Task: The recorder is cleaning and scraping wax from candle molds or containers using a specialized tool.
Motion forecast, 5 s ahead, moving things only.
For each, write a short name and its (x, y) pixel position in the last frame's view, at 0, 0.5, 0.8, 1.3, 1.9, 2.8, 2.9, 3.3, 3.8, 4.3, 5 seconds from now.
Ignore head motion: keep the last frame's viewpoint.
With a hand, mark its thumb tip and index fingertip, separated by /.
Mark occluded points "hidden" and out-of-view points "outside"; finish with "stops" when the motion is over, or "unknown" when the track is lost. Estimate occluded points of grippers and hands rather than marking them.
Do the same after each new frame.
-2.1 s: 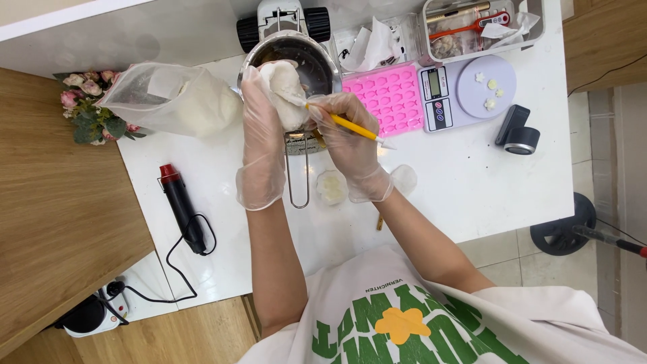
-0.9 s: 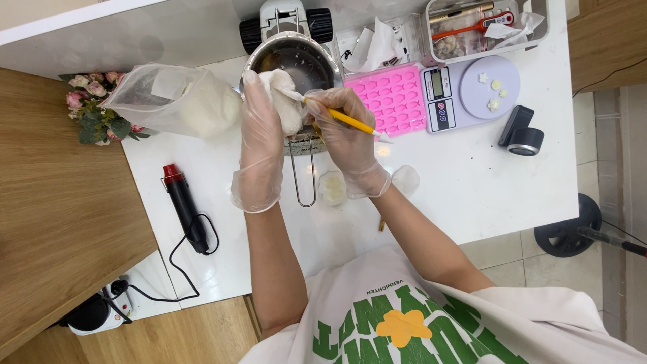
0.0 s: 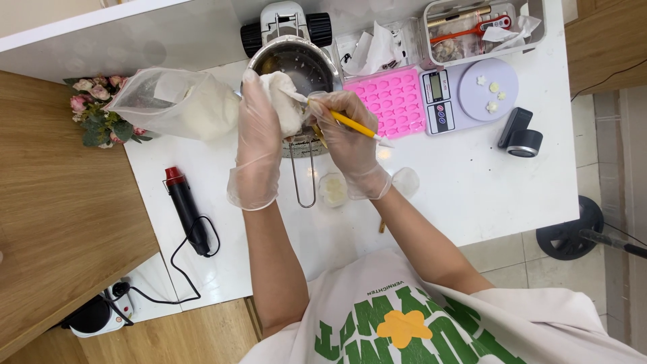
white round wax piece: (280, 102) (267, 98) (277, 110) (279, 115) (275, 108) (265, 90) (264, 90) (262, 85) (266, 86) (274, 88) (261, 89)
yellow sculpting tool with white tips: (342, 119) (346, 102) (343, 60) (341, 70) (349, 75) (340, 138) (337, 135) (340, 133) (338, 130) (342, 128) (332, 155)
left hand: (251, 57)/(267, 70) (231, 68)/(287, 73) (253, 77)/(279, 89) (254, 82)/(286, 80) (258, 76)/(283, 93) (252, 74)/(257, 69) (252, 77)/(255, 68) (252, 72)/(253, 53) (257, 73)/(263, 61) (264, 75)/(270, 56) (241, 70)/(237, 72)
right hand: (311, 105)/(315, 107) (305, 106)/(314, 98) (297, 86)/(304, 77) (297, 87)/(306, 85) (310, 88)/(323, 87) (310, 122)/(316, 125) (303, 120)/(311, 122) (310, 122)/(316, 124) (308, 119)/(315, 121) (305, 117)/(314, 117) (304, 132)/(311, 133)

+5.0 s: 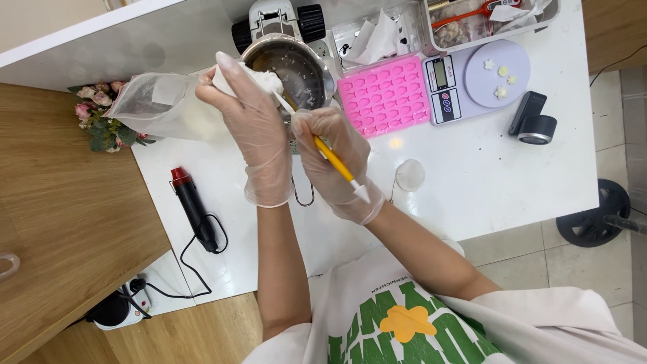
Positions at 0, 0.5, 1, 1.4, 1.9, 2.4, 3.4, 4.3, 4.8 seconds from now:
white round wax piece: (250, 83) (248, 86) (252, 82) (258, 86) (261, 88) (270, 88) (260, 80) (247, 75) (251, 79)
yellow sculpting tool with white tips: (325, 150) (318, 144) (323, 135) (321, 154) (336, 126) (313, 153) (324, 131) (320, 133) (315, 134)
left hand: (225, 65)/(225, 66) (223, 75)/(220, 74) (221, 69)/(222, 65) (220, 70)/(244, 59) (225, 71)/(243, 63) (237, 75)/(253, 73) (226, 73)/(254, 49) (228, 71)/(238, 34) (231, 74)/(241, 42)
right hand: (294, 127)/(301, 127) (287, 119)/(300, 129) (295, 111)/(301, 117) (296, 129)/(308, 135) (309, 111)/(319, 112) (289, 127)/(302, 130) (291, 110)/(299, 114) (294, 121)/(302, 123) (290, 117)/(299, 121)

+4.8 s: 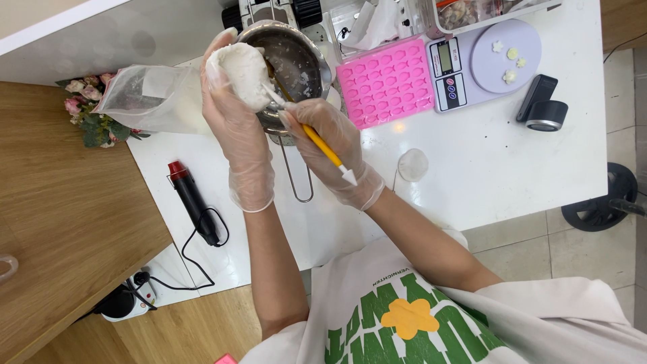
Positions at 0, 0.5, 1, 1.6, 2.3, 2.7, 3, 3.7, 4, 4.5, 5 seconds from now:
white round wax piece: (241, 76) (237, 77) (245, 80) (231, 80) (248, 88) (249, 87) (249, 89) (244, 86) (249, 95) (246, 92) (259, 102)
yellow sculpting tool with white tips: (311, 134) (324, 133) (310, 135) (323, 135) (314, 127) (316, 129) (317, 129) (319, 132) (328, 124) (333, 126) (323, 114)
left hand: (218, 72)/(228, 35) (202, 76)/(225, 35) (212, 78)/(239, 44) (192, 73)/(227, 39) (215, 77)/(248, 62) (225, 77)/(247, 66) (228, 73)/(254, 59) (229, 76)/(251, 53) (209, 83)/(248, 60) (202, 69)/(237, 62) (216, 74)/(249, 70)
right hand: (284, 117)/(294, 121) (293, 118)/(303, 117) (281, 119)/(290, 121) (288, 126)/(297, 124) (280, 110)/(289, 112) (283, 111)/(291, 116) (284, 117)/(295, 120) (286, 123)/(295, 123) (293, 112)/(299, 112) (302, 110)/(305, 111) (293, 98)/(300, 100)

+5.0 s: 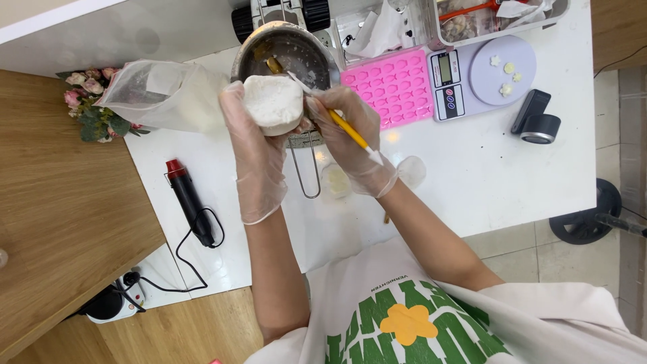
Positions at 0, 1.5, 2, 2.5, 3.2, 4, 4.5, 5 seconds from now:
white round wax piece: (273, 104) (274, 78) (269, 75) (262, 75) (262, 75) (252, 79) (248, 77) (242, 81)
yellow sculpting tool with white tips: (336, 117) (365, 70) (354, 88) (323, 141) (323, 145) (321, 141) (317, 150) (312, 151)
left hand: (235, 74)/(264, 73) (268, 58)/(300, 49) (259, 70)/(284, 35) (248, 68)/(263, 30) (248, 71)/(260, 31) (230, 75)/(242, 38) (229, 73)/(239, 36) (241, 77)/(225, 67)
right hand: (307, 101)/(314, 103) (319, 82)/(327, 74) (312, 87)/(318, 81) (301, 119)/(297, 116) (296, 124)/(300, 126) (302, 124)/(300, 124) (299, 137)/(295, 136) (293, 138)/(287, 137)

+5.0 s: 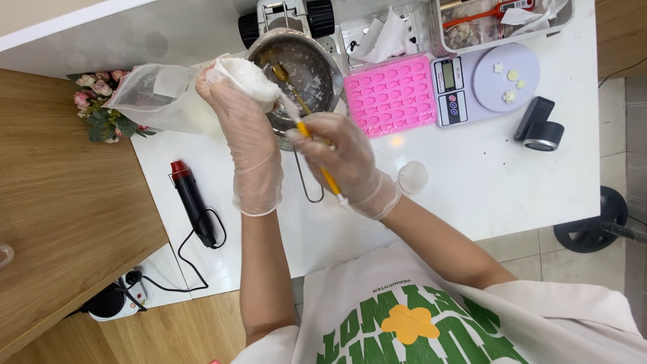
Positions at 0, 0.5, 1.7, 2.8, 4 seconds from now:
white round wax piece: (248, 83) (250, 83) (262, 90) (258, 94) (249, 97)
left hand: (247, 79)/(231, 69) (216, 83)/(229, 59) (240, 69)/(263, 53) (236, 72)/(259, 75) (213, 76)/(247, 71)
right hand: (296, 139)/(291, 137) (300, 135)/(297, 130) (284, 127)/(286, 129) (301, 134)/(309, 142) (306, 128)/(305, 134)

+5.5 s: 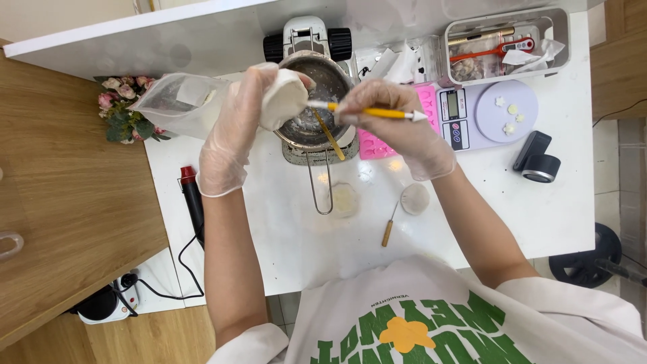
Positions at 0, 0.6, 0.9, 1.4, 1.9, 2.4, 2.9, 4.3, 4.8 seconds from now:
yellow sculpting tool with white tips: (366, 110) (372, 121) (358, 127) (343, 136) (338, 130) (351, 82) (356, 73) (353, 97) (353, 89)
left hand: (282, 82)/(302, 73) (261, 74)/(295, 78) (265, 70)/(302, 79) (271, 76)/(288, 69) (255, 75)/(289, 83) (256, 60)/(294, 68) (262, 66)/(307, 66) (253, 61)/(296, 51) (242, 70)/(262, 75)
right hand: (344, 120)/(350, 113) (351, 132)/(359, 128) (340, 130)/(333, 127) (332, 136)/(330, 131) (321, 131)/(311, 119) (338, 98)/(319, 86) (333, 75)/(336, 69) (337, 106)/(337, 102) (336, 99)/(336, 91)

